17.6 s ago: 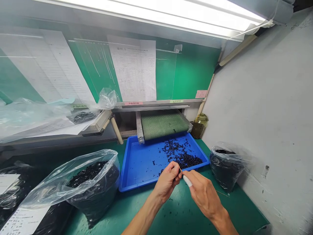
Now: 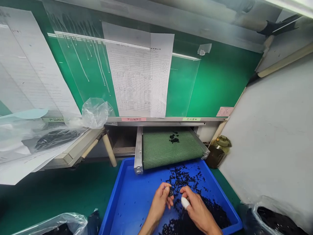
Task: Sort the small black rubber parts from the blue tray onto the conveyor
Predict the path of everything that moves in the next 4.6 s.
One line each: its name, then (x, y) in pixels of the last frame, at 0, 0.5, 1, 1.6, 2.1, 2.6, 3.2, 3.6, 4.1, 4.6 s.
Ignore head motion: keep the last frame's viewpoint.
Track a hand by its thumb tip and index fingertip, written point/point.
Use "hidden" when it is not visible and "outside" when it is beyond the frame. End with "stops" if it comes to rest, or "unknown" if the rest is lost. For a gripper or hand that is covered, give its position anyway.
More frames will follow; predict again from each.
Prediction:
handful of black rubber parts: (171, 191) (169, 185) (162, 185) (167, 180) (167, 179) (163, 187) (164, 185) (170, 182) (168, 183) (163, 184)
left hand: (171, 186)/(172, 190) (172, 183)/(170, 186) (164, 176)/(164, 177) (168, 177)/(168, 185) (166, 175)/(169, 178) (167, 178)/(168, 178) (164, 174)/(168, 177) (169, 178)/(170, 185) (168, 177)/(167, 185) (165, 174)/(166, 176)
right hand: (189, 203)/(180, 193) (177, 140)/(175, 137) (180, 146)/(176, 142) (171, 182)/(170, 181) (181, 175)/(173, 171) (180, 144)/(177, 141) (175, 171)/(168, 167) (171, 184)/(167, 184) (172, 182)/(167, 182) (178, 142)/(172, 139)

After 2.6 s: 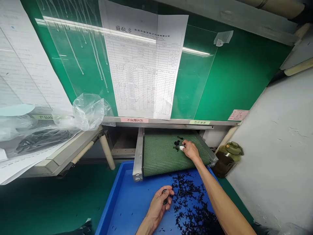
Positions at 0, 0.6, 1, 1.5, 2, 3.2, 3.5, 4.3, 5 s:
handful of black rubber parts: (165, 200) (166, 197) (173, 194) (170, 195) (165, 196) (178, 202) (185, 215) outside hidden
left hand: (170, 188)/(170, 188) (167, 184)/(171, 187) (172, 189)/(173, 196) (171, 188)/(170, 196) (168, 185)/(168, 186) (179, 199)/(178, 209) (185, 212)/(185, 225) outside outside
right hand: (185, 148)/(182, 145) (179, 181)/(171, 176) (174, 196)/(170, 195) (176, 194)/(170, 194) (183, 147)/(176, 143) (184, 203)/(180, 204) (197, 215)/(187, 207) outside outside

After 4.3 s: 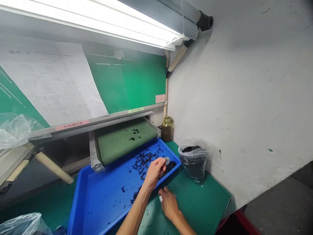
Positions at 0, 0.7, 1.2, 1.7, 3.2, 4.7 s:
small black rubber ring: (132, 139) (132, 139) (132, 139) (132, 141) (140, 173) hidden
left hand: (165, 159)/(164, 167) (175, 144)/(178, 143) (130, 145)/(133, 142) (134, 140)/(135, 139) (133, 168)/(135, 168) (137, 137)/(138, 136)

